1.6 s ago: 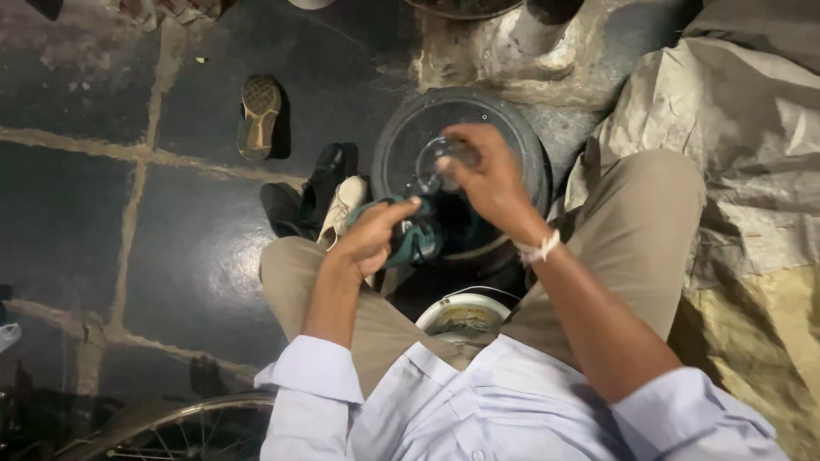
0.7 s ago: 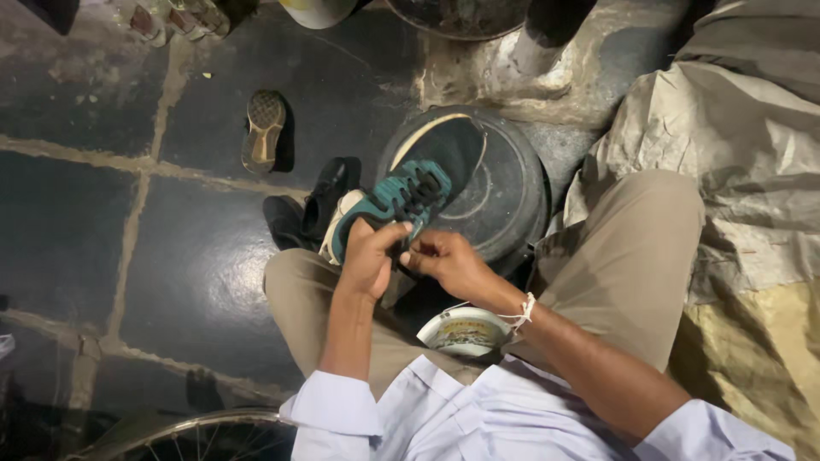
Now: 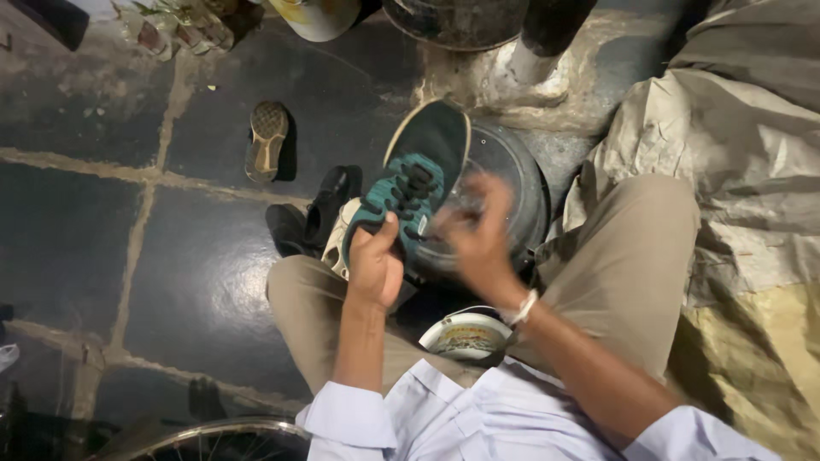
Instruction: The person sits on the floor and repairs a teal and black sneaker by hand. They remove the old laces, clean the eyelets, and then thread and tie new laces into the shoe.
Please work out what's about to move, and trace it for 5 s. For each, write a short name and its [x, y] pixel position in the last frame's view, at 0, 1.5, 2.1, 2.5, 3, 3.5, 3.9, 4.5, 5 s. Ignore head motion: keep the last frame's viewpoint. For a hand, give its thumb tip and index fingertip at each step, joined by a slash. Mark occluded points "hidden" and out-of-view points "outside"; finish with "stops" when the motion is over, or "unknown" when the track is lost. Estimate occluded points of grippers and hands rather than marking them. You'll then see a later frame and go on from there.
teal and black sneaker: [413, 183] [427, 201] [421, 201] [439, 267] [432, 280] [426, 214] [448, 207] [447, 208] [457, 212]
black shoelace: [415, 190] [428, 207] [426, 210] [431, 241] [437, 277] [425, 214] [435, 209] [449, 212] [454, 220]
left hand: [394, 214]/[402, 187] [426, 243]/[425, 214] [421, 243]/[418, 211] [440, 284]/[443, 264] [427, 240]/[437, 254] [395, 220]/[405, 213] [425, 217]/[434, 213] [443, 222]/[445, 210] [458, 227]/[455, 216]
right hand: [437, 212]/[468, 173] [429, 251]/[434, 257] [437, 256]/[435, 249] [445, 232]/[426, 203] [444, 222]/[438, 220] [454, 239]/[460, 221] [449, 333]/[432, 328] [463, 246]/[466, 231] [491, 224]/[488, 221]

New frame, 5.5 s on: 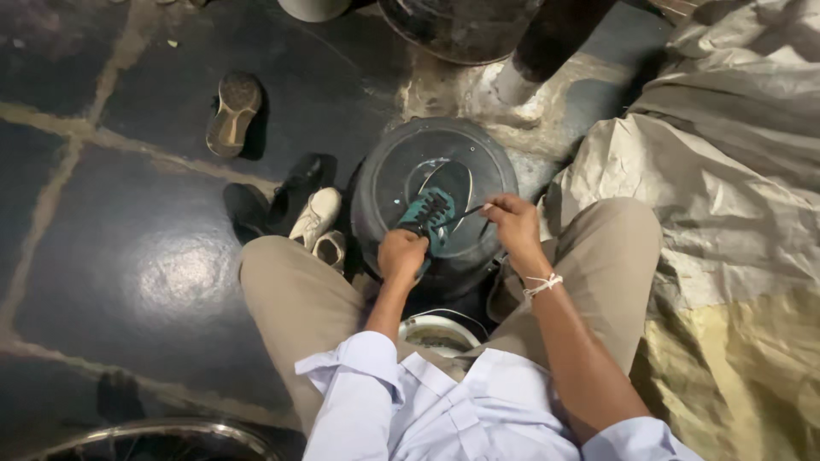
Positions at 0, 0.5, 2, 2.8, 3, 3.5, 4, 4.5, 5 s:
black shoelace: [433, 218] [435, 217] [424, 222] [426, 219] [428, 211] [434, 207] [435, 207] [441, 202] [448, 200]
left hand: [426, 241]/[421, 242] [414, 229]/[411, 230] [426, 239]/[428, 208] [411, 210]/[411, 202] [420, 202]/[419, 194] [395, 160]/[404, 156] [382, 207]/[359, 177] [425, 223]/[428, 209] [431, 218]/[427, 205]
right hand: [487, 208]/[484, 205] [483, 214]/[487, 210] [444, 228]/[432, 213] [424, 250]/[428, 247] [451, 231]/[447, 234] [476, 202]/[470, 201] [483, 201]/[482, 210] [481, 209]/[492, 189] [450, 232]/[441, 198]

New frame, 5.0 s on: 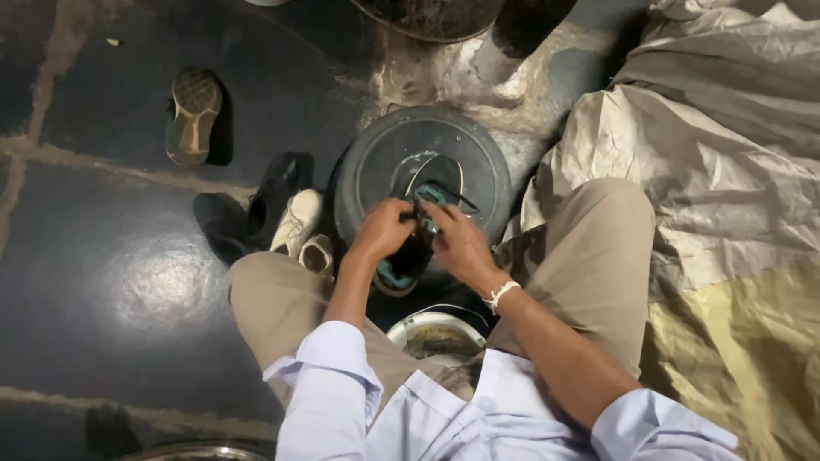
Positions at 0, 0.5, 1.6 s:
teal and black sneaker: [420, 220] [419, 214] [434, 205]
left hand: [416, 221]/[411, 207] [421, 215]/[417, 228] [421, 222]/[425, 220]

